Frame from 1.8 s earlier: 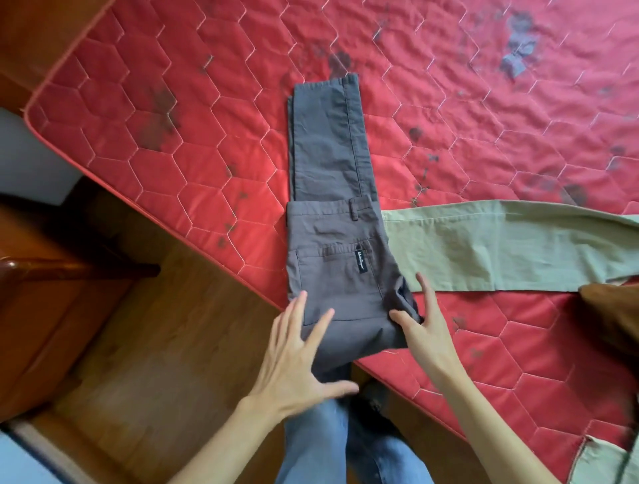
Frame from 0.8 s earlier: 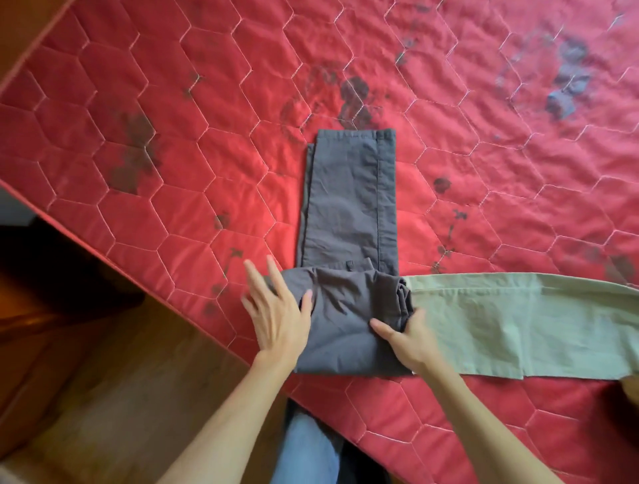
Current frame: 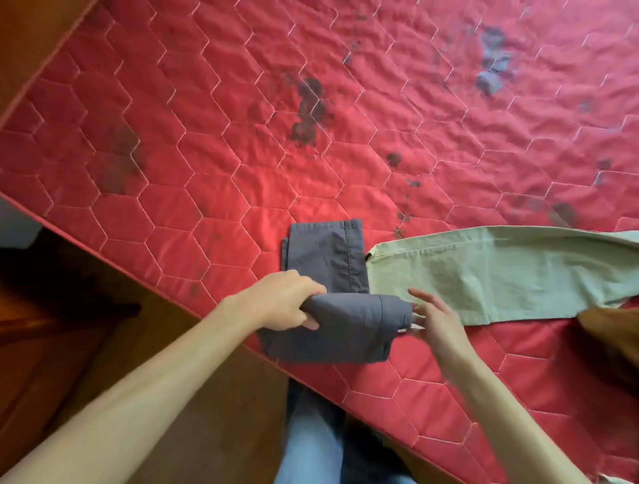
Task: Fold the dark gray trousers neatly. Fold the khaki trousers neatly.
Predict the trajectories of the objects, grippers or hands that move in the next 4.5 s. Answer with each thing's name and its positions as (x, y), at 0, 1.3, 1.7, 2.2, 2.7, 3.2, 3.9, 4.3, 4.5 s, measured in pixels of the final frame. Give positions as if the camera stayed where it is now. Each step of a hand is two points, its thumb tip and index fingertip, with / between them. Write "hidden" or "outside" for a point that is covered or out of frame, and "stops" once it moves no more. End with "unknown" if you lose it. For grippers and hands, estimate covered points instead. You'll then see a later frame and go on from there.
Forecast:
dark gray trousers: (334, 309) (317, 243) (309, 178) (330, 183) stops
khaki trousers: (504, 274) (504, 274) (504, 274) (504, 274) (504, 274) (504, 274) outside (633, 261) (597, 271)
left hand: (319, 322)/(311, 307) (305, 246)/(295, 214) (300, 199)/(303, 164) (304, 224)/(294, 205) (484, 271)/(465, 244) outside (586, 254)/(593, 253) (594, 345)/(620, 343) (607, 276)/(564, 250)
right hand: (413, 308)/(404, 296) (323, 274)/(344, 234) (319, 216)/(320, 168) (391, 250)/(404, 215) (536, 296)/(543, 271) outside outside outside (621, 313)/(610, 307)

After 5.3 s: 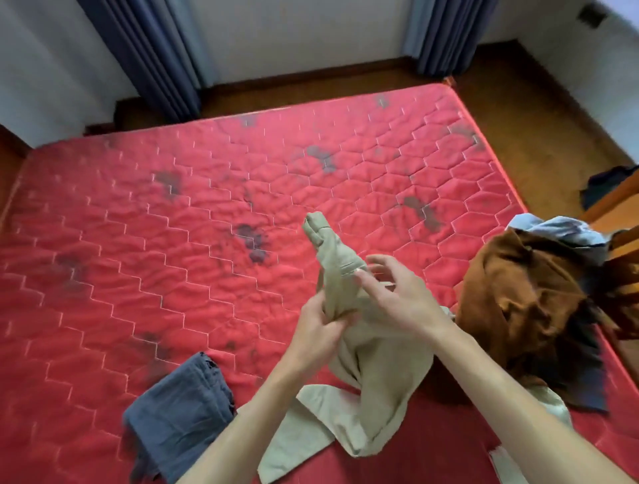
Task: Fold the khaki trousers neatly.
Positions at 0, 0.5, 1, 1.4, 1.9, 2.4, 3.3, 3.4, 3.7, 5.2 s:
khaki trousers: (374, 344) (315, 277) hidden hidden hidden hidden hidden hidden hidden outside
left hand: (349, 318)/(358, 297) (127, 114)/(218, 124) unknown
right hand: (353, 274)/(364, 259) outside unknown

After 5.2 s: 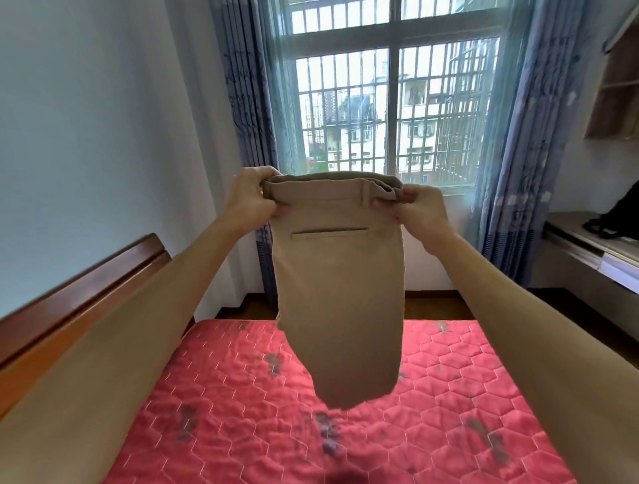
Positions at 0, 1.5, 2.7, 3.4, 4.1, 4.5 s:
khaki trousers: (339, 294) (346, 290) outside outside outside outside
left hand: (285, 213)/(287, 189) (297, 220)/(300, 216) outside outside outside outside
right hand: (374, 207)/(383, 205) (395, 222)/(395, 213) outside outside outside outside

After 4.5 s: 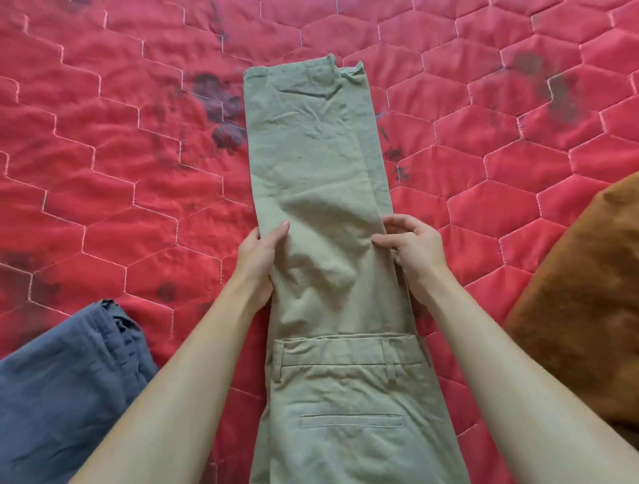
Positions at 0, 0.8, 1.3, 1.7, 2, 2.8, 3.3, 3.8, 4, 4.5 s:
khaki trousers: (334, 284) (338, 234) (343, 298) (347, 318) (346, 315) (346, 436) (334, 333) (327, 308) (328, 306) (328, 315)
left hand: (292, 226)/(294, 227) (301, 143)/(291, 141) (285, 322)/(284, 347) outside/(256, 465) outside outside (278, 302)/(279, 302) (320, 373)/(314, 325) (320, 364)/(315, 316) outside/(301, 387)
right hand: (373, 244)/(373, 228) (375, 144)/(378, 149) (402, 319)/(391, 349) (402, 471)/(438, 435) outside outside (400, 315)/(393, 294) (341, 378)/(349, 327) (339, 366)/(348, 318) (392, 465)/(365, 387)

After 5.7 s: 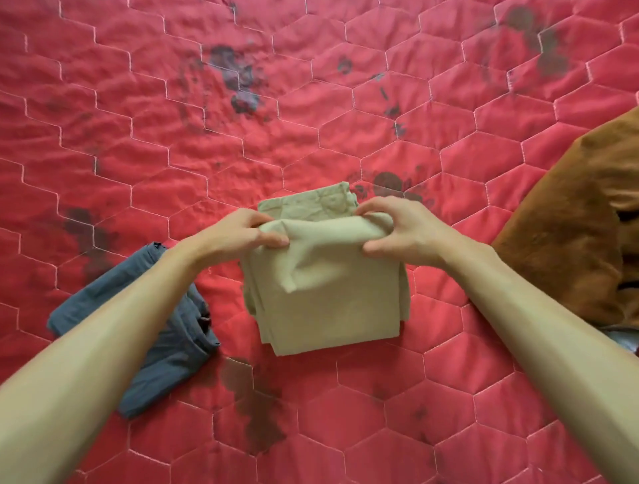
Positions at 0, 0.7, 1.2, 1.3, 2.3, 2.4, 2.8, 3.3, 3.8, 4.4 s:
khaki trousers: (327, 279) (324, 262) (322, 264) (319, 262) (321, 268) (321, 278) (205, 313) (134, 326) (254, 315) (260, 308)
left hand: (288, 241)/(285, 245) (305, 202)/(283, 206) (303, 195)/(285, 169) (304, 192)/(285, 167) (292, 263)/(250, 260) (286, 268)/(271, 273) (154, 310)/(161, 306) (96, 324)/(83, 346) (232, 313)/(213, 271) (214, 317)/(202, 273)
right hand: (367, 248)/(355, 216) (333, 198)/(351, 193) (322, 215)/(331, 177) (322, 208)/(330, 174) (355, 262)/(380, 249) (350, 272)/(362, 271) (239, 310)/(246, 300) (159, 326)/(196, 292) (291, 313)/(292, 264) (295, 298)/(315, 269)

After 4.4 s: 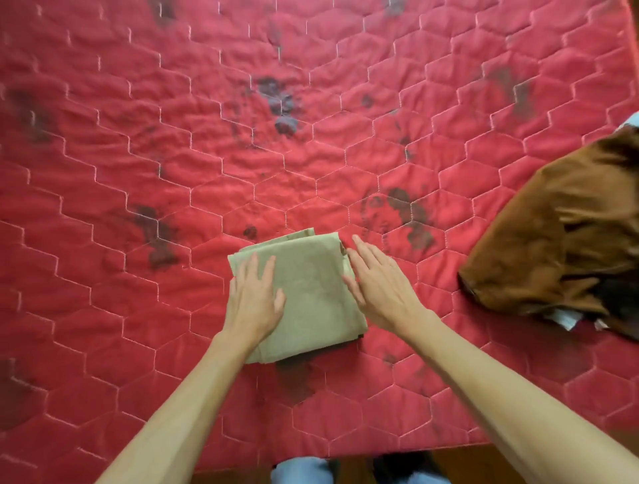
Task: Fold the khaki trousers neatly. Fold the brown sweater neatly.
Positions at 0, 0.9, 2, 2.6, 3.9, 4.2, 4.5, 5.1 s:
brown sweater: (559, 239) (559, 239) (559, 239) (564, 222) hidden hidden hidden hidden

